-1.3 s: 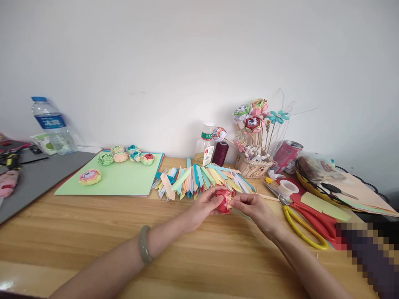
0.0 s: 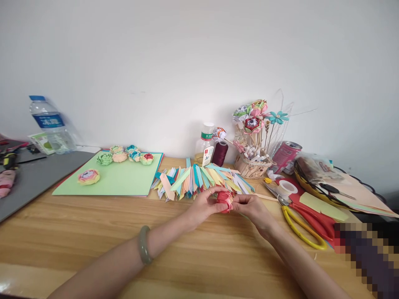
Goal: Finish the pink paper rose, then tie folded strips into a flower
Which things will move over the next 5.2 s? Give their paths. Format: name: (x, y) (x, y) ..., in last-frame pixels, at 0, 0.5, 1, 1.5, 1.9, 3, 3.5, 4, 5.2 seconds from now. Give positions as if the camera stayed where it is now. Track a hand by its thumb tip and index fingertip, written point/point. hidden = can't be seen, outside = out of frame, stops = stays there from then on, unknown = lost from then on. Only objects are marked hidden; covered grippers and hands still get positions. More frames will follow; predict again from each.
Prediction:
pink paper rose with yellow center: (224, 202) (224, 202) (225, 200) (222, 207) (221, 210) (222, 215) (222, 211) (221, 196) (220, 200)
left hand: (231, 206)/(229, 191) (229, 206)/(228, 192) (220, 192)/(226, 188) (216, 188)/(230, 206) (217, 190)/(232, 212) (222, 194)/(230, 212) (219, 192)/(235, 212) (213, 186)/(223, 181) (215, 188)/(227, 187)
right hand: (227, 205)/(229, 209) (227, 206)/(229, 209) (234, 196)/(231, 204) (233, 205)/(224, 203) (230, 208)/(227, 213) (227, 209)/(226, 212) (235, 198)/(234, 203) (230, 202)/(228, 204) (226, 206)/(224, 200)

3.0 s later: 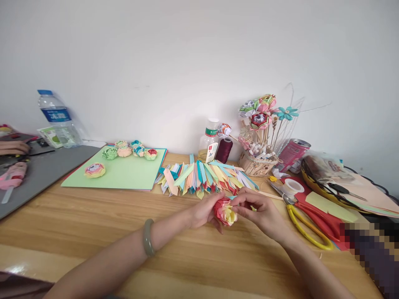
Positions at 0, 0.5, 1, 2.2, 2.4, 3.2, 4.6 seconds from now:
pink paper rose with yellow center: (226, 212) (225, 207) (225, 192) (224, 197) (225, 193) (223, 197) (224, 201)
left hand: (226, 191)/(234, 209) (223, 189)/(239, 209) (217, 182)/(228, 178) (219, 184)/(232, 184) (217, 181)/(232, 184) (218, 183)/(225, 201) (224, 190)/(226, 196)
right hand: (231, 205)/(230, 209) (240, 194)/(239, 200) (235, 199)/(232, 200) (230, 203)/(228, 196) (232, 198)/(232, 192) (232, 200)/(229, 200) (234, 202)/(230, 203)

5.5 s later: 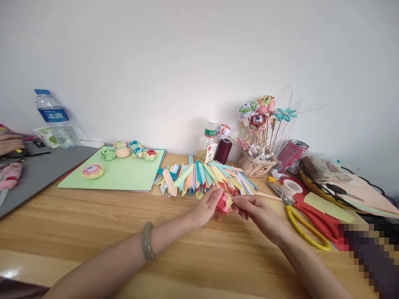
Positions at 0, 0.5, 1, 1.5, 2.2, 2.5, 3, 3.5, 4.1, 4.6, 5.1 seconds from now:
left hand: (222, 189)/(224, 198) (224, 190)/(224, 201) (223, 190)/(224, 200) (224, 189)/(225, 203) (224, 189)/(227, 204) (224, 190)/(229, 205) (225, 191)/(227, 201) (227, 193)/(224, 195) stops
right hand: (232, 200)/(231, 210) (230, 205)/(231, 214) (231, 203)/(228, 209) (233, 205)/(228, 210) (232, 204)/(227, 206) (231, 206)/(230, 210) (232, 205)/(226, 209) (232, 202)/(226, 203) (235, 200)/(230, 201) stops

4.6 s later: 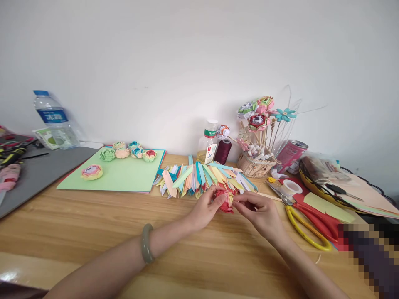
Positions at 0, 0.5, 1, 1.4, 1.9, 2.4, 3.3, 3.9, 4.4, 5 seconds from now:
pink paper rose with yellow center: (224, 200) (224, 199) (224, 201) (224, 205) (223, 204) (223, 204) (225, 208) (223, 208) stops
left hand: (228, 194)/(225, 193) (227, 194)/(223, 193) (229, 194)/(225, 193) (228, 197)/(228, 197) (226, 194)/(226, 197) (227, 195)/(227, 198) (227, 199)/(229, 200) (228, 198)/(228, 201) (226, 196)/(226, 198) (228, 200)/(225, 197)
right hand: (233, 201)/(230, 203) (232, 201)/(231, 201) (232, 202)/(229, 203) (229, 203)/(223, 210) (226, 207)/(225, 212) (229, 206)/(223, 211) (227, 211)/(228, 215) (228, 209)/(227, 214) (227, 206)/(225, 212) (224, 208)/(226, 212)

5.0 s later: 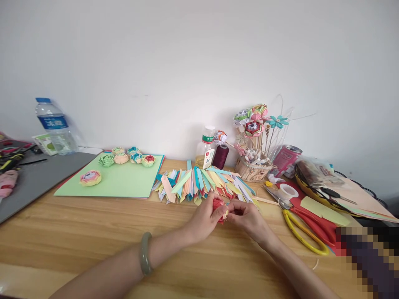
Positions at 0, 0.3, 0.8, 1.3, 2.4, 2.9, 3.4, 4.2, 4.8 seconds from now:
pink paper rose with yellow center: (220, 210) (217, 205) (219, 202) (220, 201) (219, 203) (217, 208) (219, 213) (220, 215) (226, 200)
left hand: (226, 205)/(223, 201) (222, 198)/(220, 199) (216, 193)/(217, 194) (215, 189)/(219, 191) (211, 185)/(225, 192) (217, 189)/(225, 198) (218, 192)/(226, 203) (208, 185)/(222, 199) (229, 214)/(224, 192)
right hand: (222, 212)/(224, 217) (224, 209)/(222, 214) (230, 208)/(225, 197) (235, 208)/(229, 205) (239, 205)/(231, 198) (227, 214)/(223, 206) (221, 223)/(218, 206) (221, 221)/(218, 203) (220, 217)/(227, 195)

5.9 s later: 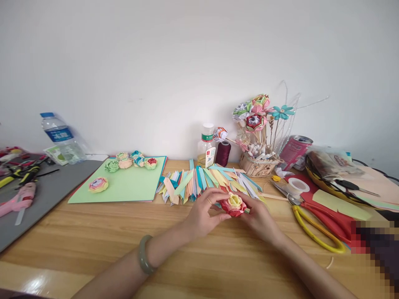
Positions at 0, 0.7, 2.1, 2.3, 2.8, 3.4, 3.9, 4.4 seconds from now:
pink paper rose with yellow center: (234, 204) (231, 205) (224, 202) (224, 203) (226, 202) (224, 202) (230, 194) (232, 203)
left hand: (230, 217)/(232, 198) (220, 202)/(220, 202) (219, 194)/(221, 188) (219, 195)/(220, 190) (221, 196)/(220, 191) (215, 190)/(217, 192) (231, 216)/(226, 185) (238, 221)/(232, 191)
right hand: (231, 208)/(225, 194) (238, 205)/(230, 193) (226, 210)/(223, 189) (226, 211)/(223, 188) (228, 211)/(223, 189) (225, 213)/(221, 192) (228, 207)/(230, 192) (227, 215)/(237, 201)

